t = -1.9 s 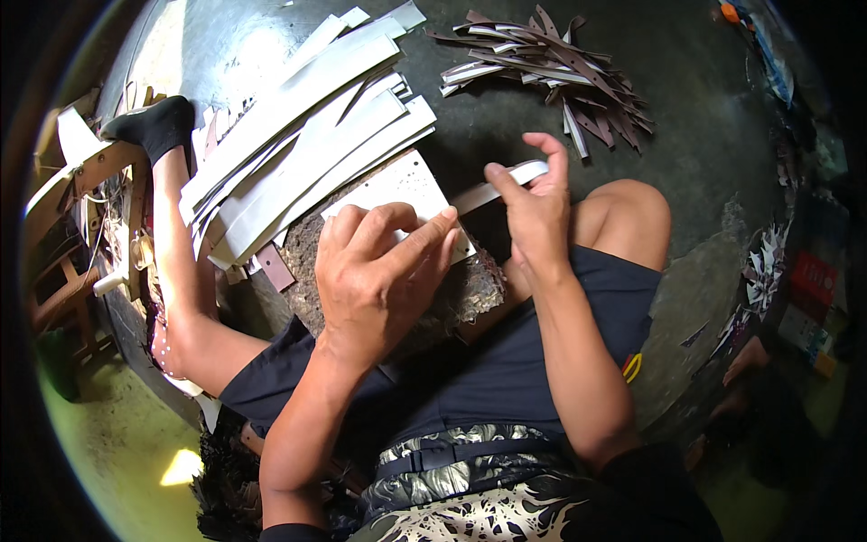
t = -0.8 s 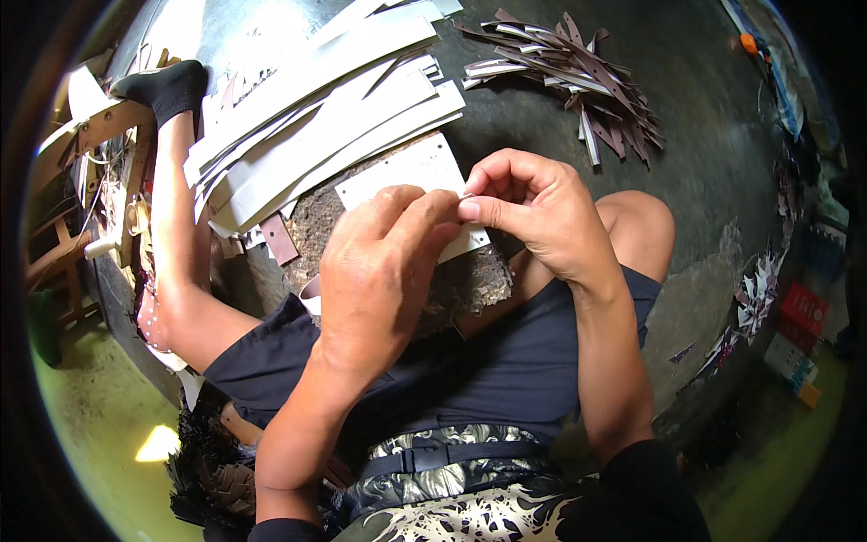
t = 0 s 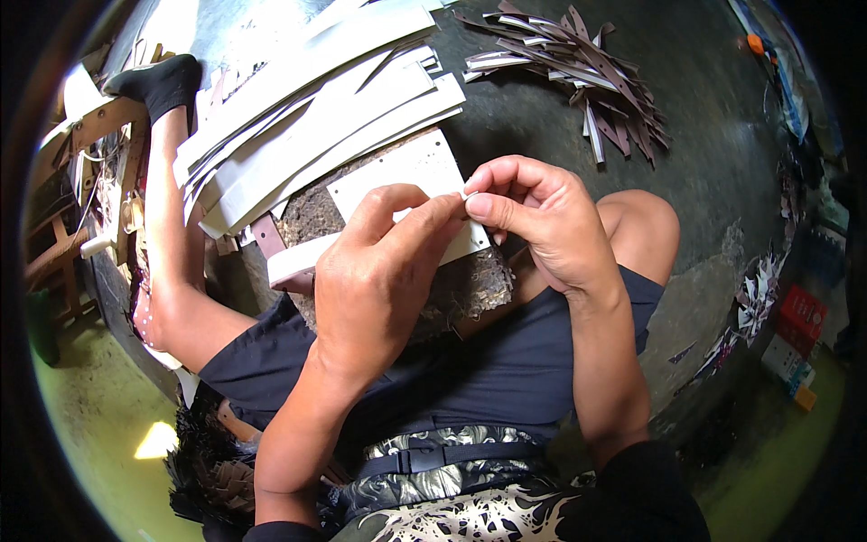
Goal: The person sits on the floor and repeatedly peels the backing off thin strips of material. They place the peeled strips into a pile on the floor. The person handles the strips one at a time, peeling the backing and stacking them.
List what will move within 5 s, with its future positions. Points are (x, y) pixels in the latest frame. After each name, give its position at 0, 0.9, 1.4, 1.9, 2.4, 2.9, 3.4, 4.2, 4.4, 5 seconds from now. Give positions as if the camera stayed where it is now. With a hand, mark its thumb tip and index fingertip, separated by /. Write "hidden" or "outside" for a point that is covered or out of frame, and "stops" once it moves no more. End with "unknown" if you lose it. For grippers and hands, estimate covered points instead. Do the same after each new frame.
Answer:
white and brown strip: (314, 255) (307, 268) (303, 271) (299, 264) (468, 209) (469, 210) (468, 211) (480, 199) (489, 194) (513, 171)
right hand: (470, 202)/(464, 193) (471, 182)/(463, 192) (478, 172)/(469, 192) (474, 171)/(468, 184) (480, 168)/(477, 180) (475, 167)/(477, 175) (476, 169)/(482, 175) (520, 137)/(534, 151) (557, 124)/(534, 118) (483, 170)/(520, 129)

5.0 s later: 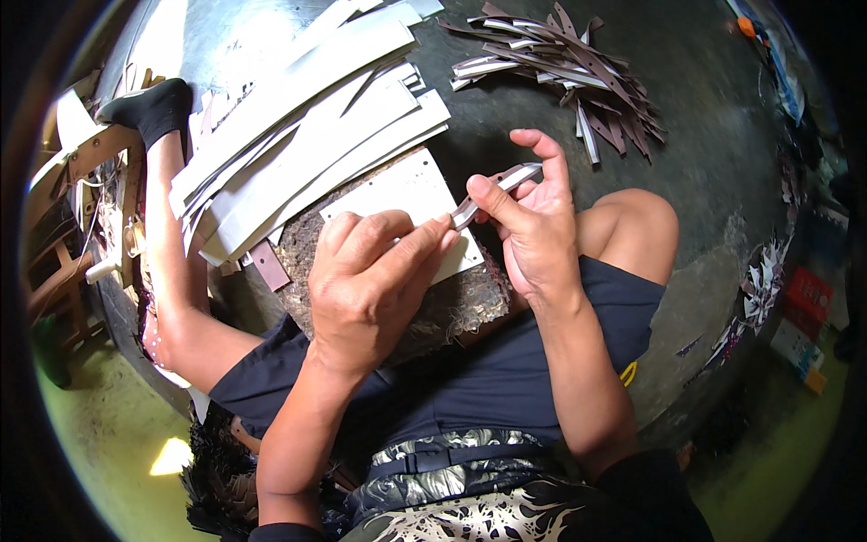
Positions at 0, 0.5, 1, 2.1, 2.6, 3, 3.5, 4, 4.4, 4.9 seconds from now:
white and brown strip: (504, 182) (589, 123) hidden hidden hidden hidden hidden hidden hidden hidden
white and brown strip: hidden hidden (328, 167) (304, 306) (305, 309) (304, 326) (303, 325) (463, 221) stops
left hand: (441, 246)/(440, 223) (348, 176)/(322, 146) (310, 202)/(294, 193) (440, 241)/(444, 217) (443, 245)/(446, 215) (438, 237)/(439, 214) (438, 242)/(437, 218) (440, 248)/(440, 220) stops
right hand: (474, 182)/(510, 137) (599, 110)/(632, 90) (417, 156)/(417, 104) (457, 188)/(456, 203) (458, 191)/(456, 198) (458, 181)/(456, 197) (453, 180)/(449, 200) (464, 172)/(460, 192) (472, 164)/(468, 184) (477, 160)/(482, 182)

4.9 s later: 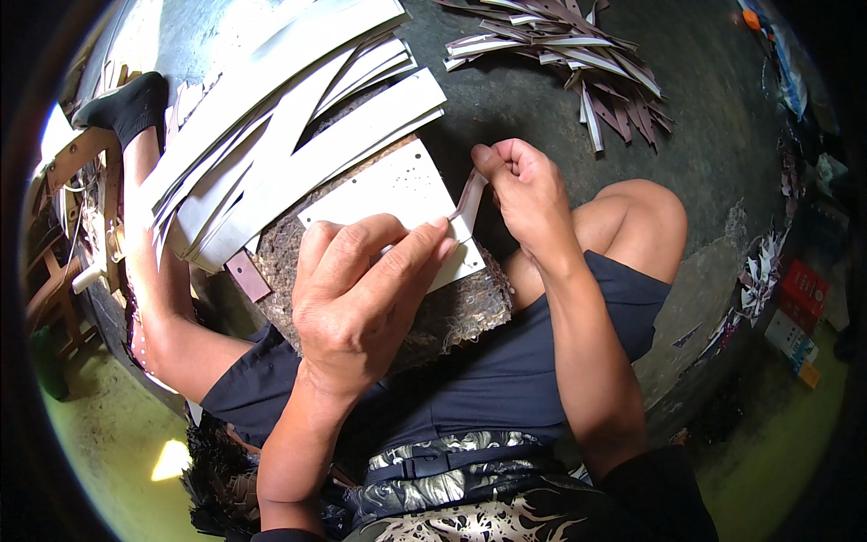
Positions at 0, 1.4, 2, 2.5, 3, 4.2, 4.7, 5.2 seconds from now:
white and brown strip: (462, 221) (468, 224) (471, 213) (571, 159) (384, 293) (286, 320) (286, 320) (286, 331)
left hand: (432, 254)/(440, 223) (434, 252)/(434, 230) (433, 254)/(436, 230) (444, 258)/(454, 212) (354, 318)/(325, 277) (433, 245)/(435, 217) (429, 247)/(437, 219) (432, 245)/(429, 219)
right hand: (474, 147)/(479, 170) (468, 193)/(537, 99) (474, 170)/(522, 112) (516, 158)/(569, 88) (444, 267)/(441, 236) (452, 191)/(446, 193) (453, 181)/(448, 196) (448, 177)/(444, 195)

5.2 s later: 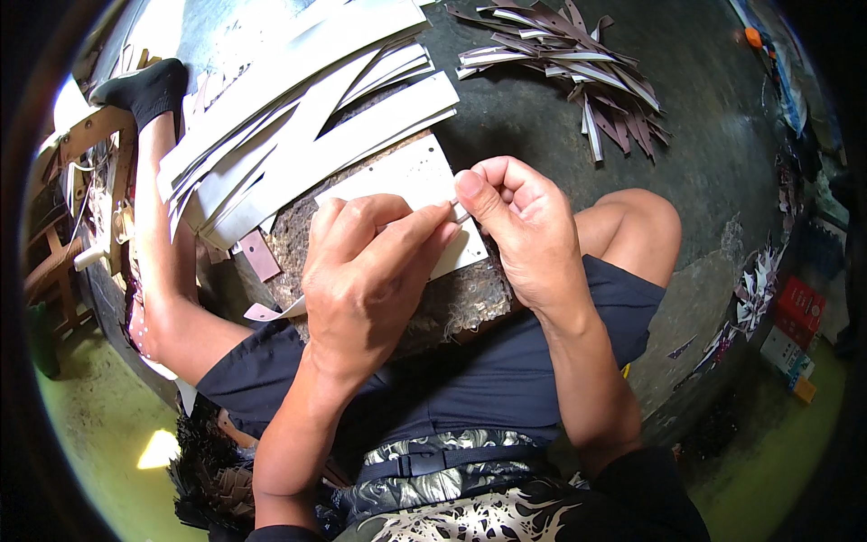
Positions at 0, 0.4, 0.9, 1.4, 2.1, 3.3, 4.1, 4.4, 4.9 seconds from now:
white and brown strip: (294, 309) (460, 207) (465, 207) (464, 209) (466, 208) (474, 199) (638, 50) (578, 25) hidden
white and brown strip: (331, 149) (331, 149) (331, 149) (331, 149) (331, 149) (331, 149) (382, 120) (376, 144) (349, 261)
left hand: (440, 236)/(440, 209) (441, 239)/(439, 212) (439, 241)/(438, 212) (440, 241)/(439, 212) (443, 242)/(442, 215) (440, 239)/(440, 213) (361, 149)/(348, 118) (363, 157)/(349, 143) (318, 287)/(290, 245)
right hand: (458, 172)/(453, 190) (471, 167)/(462, 183) (475, 158)/(468, 174) (474, 152)/(473, 170) (481, 147)/(492, 160) (479, 169)/(518, 124) (642, 38)/(670, 36) (458, 144)/(471, 86) (427, 239)/(434, 226)

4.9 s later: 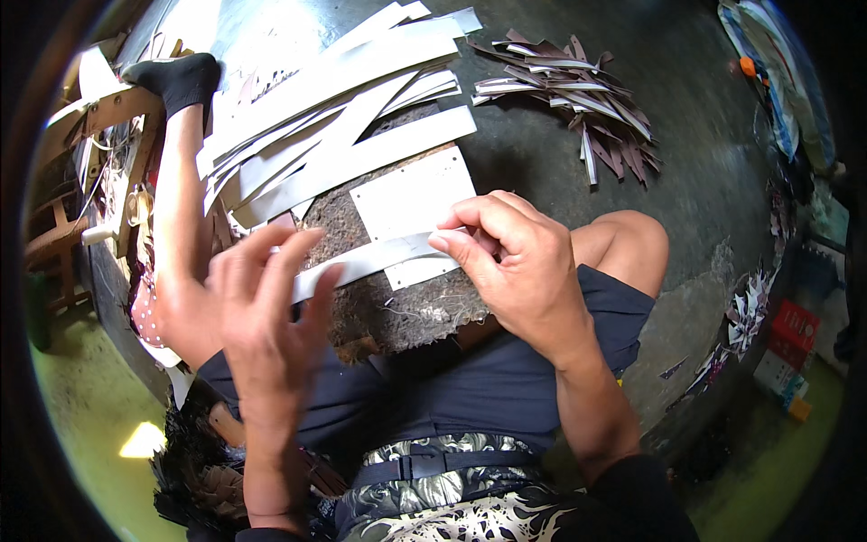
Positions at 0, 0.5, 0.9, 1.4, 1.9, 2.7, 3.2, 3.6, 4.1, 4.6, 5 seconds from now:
white and brown strip: (368, 257) (315, 274) (318, 271) (316, 278) (309, 281) (308, 280) (473, 225) (474, 228) (474, 230) (476, 230) (485, 219)
left hand: (344, 272)/(327, 227) (451, 239)/(457, 207) (459, 235)/(464, 204) (459, 237)/(464, 206) (449, 235)/(456, 208) (452, 241)/(458, 209) stops
right hand: (446, 236)/(453, 225) (475, 212)/(473, 202) (480, 188)/(474, 201) (477, 192)/(471, 199) (479, 188)/(469, 202) (481, 180)/(472, 194) (483, 178)/(479, 193) (481, 183)/(482, 195) (487, 183)/(491, 194) (501, 174)/(518, 181) (505, 186)/(546, 138)

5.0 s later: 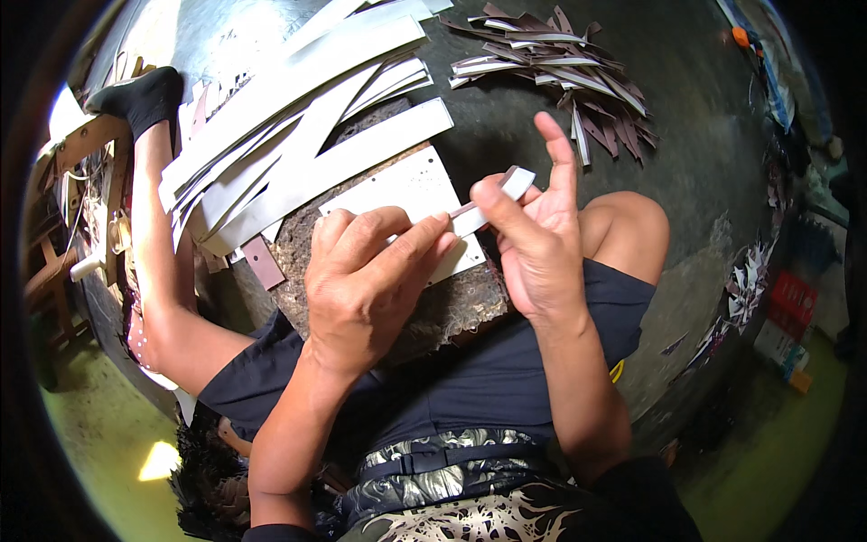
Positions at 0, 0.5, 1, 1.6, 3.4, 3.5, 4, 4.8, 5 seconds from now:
white and brown strip: (470, 218) (472, 212) (508, 183) (389, 292) (389, 240) (390, 239) (453, 219) stops
left hand: (437, 248)/(440, 220) (436, 246)/(441, 219) (443, 238)/(453, 212) (352, 318)/(321, 286) (430, 246)/(439, 217) (433, 245)/(442, 215) (431, 241)/(435, 215) (438, 249)/(437, 220) unknown
right hand: (490, 183)/(534, 122) (475, 182)/(516, 135) (482, 171)/(523, 138) (438, 284)/(429, 250) (458, 184)/(454, 200) (458, 185)/(453, 202) (455, 182)/(450, 197) (468, 173)/(463, 185) (468, 169)/(468, 182)

